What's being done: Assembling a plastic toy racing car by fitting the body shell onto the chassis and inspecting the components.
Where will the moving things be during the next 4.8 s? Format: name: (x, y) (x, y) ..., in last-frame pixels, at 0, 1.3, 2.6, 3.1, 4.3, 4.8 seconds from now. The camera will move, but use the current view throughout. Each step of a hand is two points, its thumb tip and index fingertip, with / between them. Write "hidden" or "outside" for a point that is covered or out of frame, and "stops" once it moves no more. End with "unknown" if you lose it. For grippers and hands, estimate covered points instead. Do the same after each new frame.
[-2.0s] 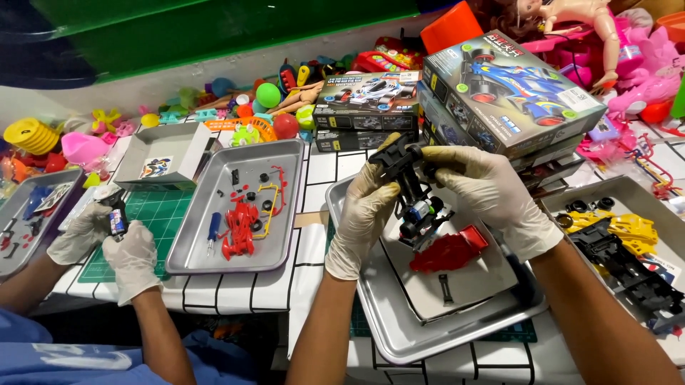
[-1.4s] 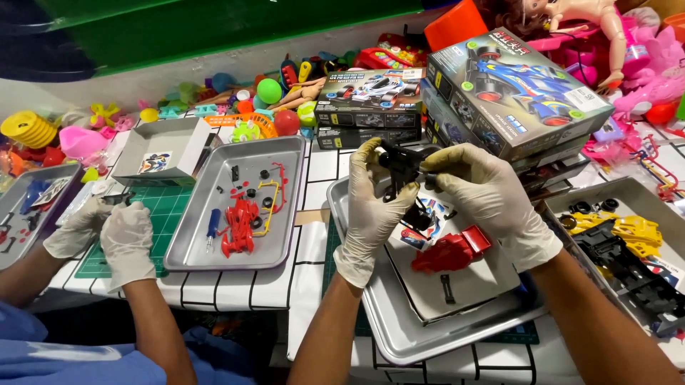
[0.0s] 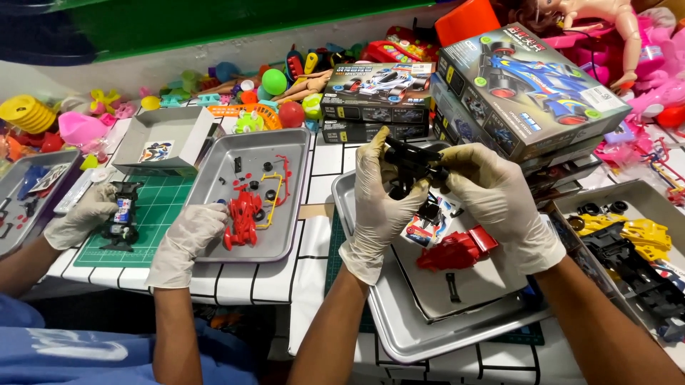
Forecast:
black toy car chassis: (413, 171) (409, 170) (410, 168) (431, 181) (444, 188) (434, 181)
left hand: (421, 182)/(382, 127) (419, 178)/(382, 126) (417, 179)/(383, 126) (440, 189)/(398, 123) (454, 210)/(427, 147) (451, 193)/(426, 140)
right hand: (439, 175)/(439, 158) (443, 174)/(442, 162) (437, 174)/(437, 163) (431, 201)/(426, 142) (427, 207)/(434, 142) (427, 220)/(432, 137)

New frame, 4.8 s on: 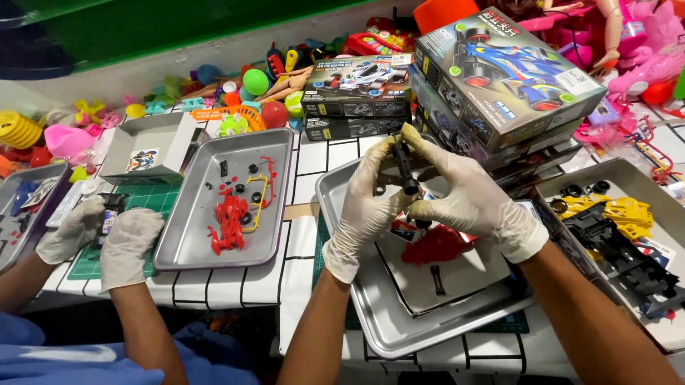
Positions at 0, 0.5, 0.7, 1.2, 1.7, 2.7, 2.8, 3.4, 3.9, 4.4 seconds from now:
black toy car chassis: (408, 176) (355, 168) (360, 170) (364, 169) (380, 169) (389, 168) (390, 169) (393, 172) (398, 176) (400, 183)
small black roller wheel: (379, 189) hidden hidden hidden (403, 153) hidden hidden hidden hidden hidden
left hand: (425, 187)/(399, 135) (362, 154)/(334, 137) (367, 155)/(340, 135) (376, 159)/(343, 135) (397, 167)/(363, 139) (395, 183)/(378, 130) (395, 178)/(376, 129) (404, 180)/(386, 133) (406, 174)/(394, 133) (405, 177)/(393, 138)
right hand: (401, 216)/(405, 132) (400, 202)/(390, 190) (388, 199)/(381, 192) (393, 191)/(385, 183) (401, 167)/(402, 136) (399, 183)/(420, 136) (391, 191)/(412, 124) (396, 189)/(395, 144) (396, 180)/(394, 141) (390, 195)/(395, 143)

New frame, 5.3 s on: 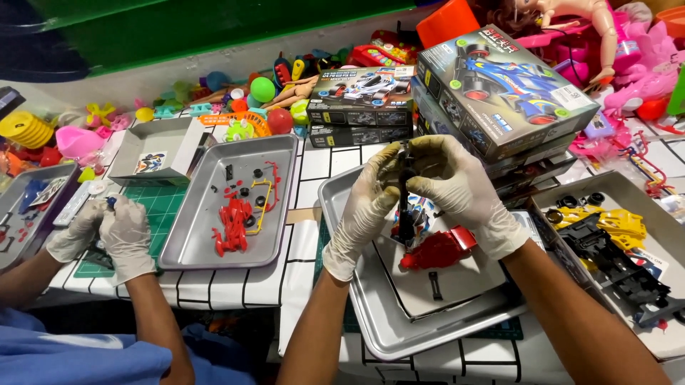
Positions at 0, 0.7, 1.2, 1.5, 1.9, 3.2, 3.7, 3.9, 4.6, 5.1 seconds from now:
black toy car chassis: (405, 192) (382, 174) (344, 162) (349, 167) (361, 170) (401, 185) (398, 185) stops
red car body shell: (438, 249) (438, 249) (426, 253) (421, 247) (434, 192) (423, 187) (418, 182) (416, 176) stops
left hand: (401, 185)/(399, 143) (374, 163)/(394, 154) (347, 162)/(351, 152) (343, 164)/(354, 154) (352, 160)/(377, 157) (415, 185)/(408, 159) (407, 179)/(410, 158) (398, 175)/(400, 150) (409, 174)/(404, 150) (403, 174)/(401, 153)
right hand: (396, 186)/(410, 145) (421, 174)/(420, 165) (432, 270)/(424, 230) (428, 265)/(421, 236) (427, 190)/(421, 182) (416, 173)/(428, 157) (410, 187)/(419, 160) (404, 201)/(410, 158) (400, 201)/(402, 159) (406, 200)/(405, 158)

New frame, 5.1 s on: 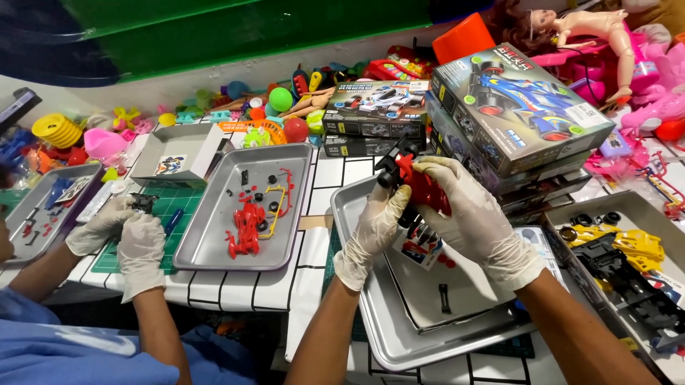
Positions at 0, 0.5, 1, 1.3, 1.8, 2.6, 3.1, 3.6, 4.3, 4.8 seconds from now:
black toy car chassis: (407, 192) (405, 193) (395, 186) (389, 186) (388, 190) (357, 179) (360, 178) (371, 183) (374, 181) (380, 185)
red car body shell: (423, 186) (422, 186) (408, 184) (398, 179) (395, 182) (362, 173) (365, 172) (377, 176) (380, 174) (387, 177)
left hand: (415, 183)/(413, 163) (397, 173)/(406, 162) (420, 177)/(412, 160) (394, 172)/(394, 165) (392, 175)/(392, 171) (360, 170)/(351, 169) (361, 171)/(355, 168) (370, 171)/(368, 166) (383, 171)/(368, 156) (386, 175)/(371, 158)
right hand: (417, 208)/(417, 168) (416, 208)/(416, 169) (399, 217)/(404, 171) (409, 201)/(408, 178) (407, 206)/(402, 188) (462, 236)/(458, 227) (429, 211)/(417, 202) (423, 200)/(414, 195) (421, 196)/(417, 184) (418, 197)/(426, 193)

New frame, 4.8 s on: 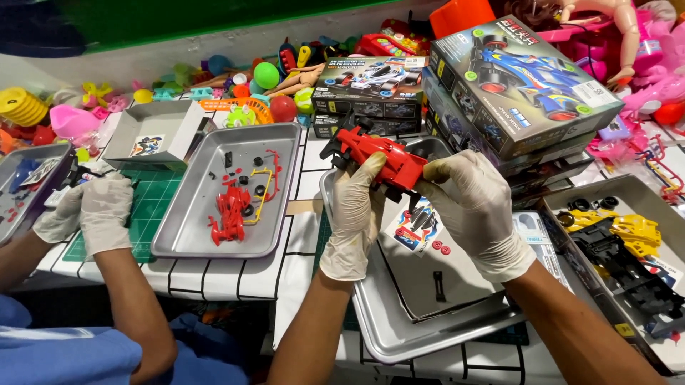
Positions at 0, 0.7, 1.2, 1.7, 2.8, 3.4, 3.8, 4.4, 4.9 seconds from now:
black toy car chassis: (375, 167) (375, 166) (376, 165) (382, 164) (381, 164) (374, 163) (374, 163) (348, 160) (353, 156)
red car body shell: (382, 158) (383, 157) (383, 157) (388, 156) (387, 156) (382, 156) (382, 155) (351, 155) (357, 150)
left hand: (381, 156)/(365, 138) (381, 152)/(363, 137) (381, 150)/(364, 133) (390, 148)/(372, 131) (390, 154)/(369, 135) (386, 151)/(365, 132) (387, 151)/(367, 134) (356, 147)/(343, 139) (365, 147)/(349, 134)
right hand: (416, 180)/(425, 176) (419, 175)/(423, 175) (417, 173)/(423, 175) (420, 173)/(426, 176) (432, 167)/(435, 172) (419, 177)/(426, 166) (420, 177)/(426, 173) (426, 242)/(426, 222) (425, 273)/(423, 267)

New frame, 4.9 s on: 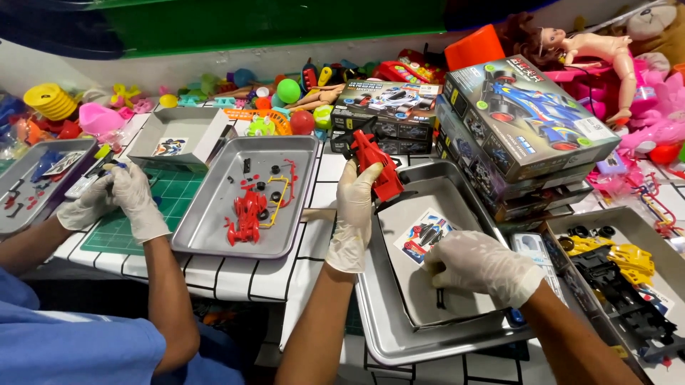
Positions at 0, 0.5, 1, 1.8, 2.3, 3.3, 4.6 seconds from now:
black toy car chassis: (371, 171) (385, 171) (387, 172) (405, 179) (405, 175) (391, 174) (368, 166)
red car body shell: (376, 166) (388, 167) (390, 168) (411, 171) (411, 167) (396, 169) (417, 215)
small black bar clip: (440, 296) (454, 236) (436, 238) (430, 239) stops
left hand: (384, 163)/(369, 150) (373, 174)/(370, 159) (366, 168)/(367, 157) (411, 173)/(399, 152) (411, 174)/(398, 154) (376, 174)/(374, 165) (360, 171)/(362, 166)
right hand: (434, 285)/(431, 279) (447, 225)/(440, 222) (445, 240)/(436, 235) (434, 201)/(448, 192) (438, 198)/(445, 193) (441, 205)/(441, 188) (447, 228)/(441, 225)

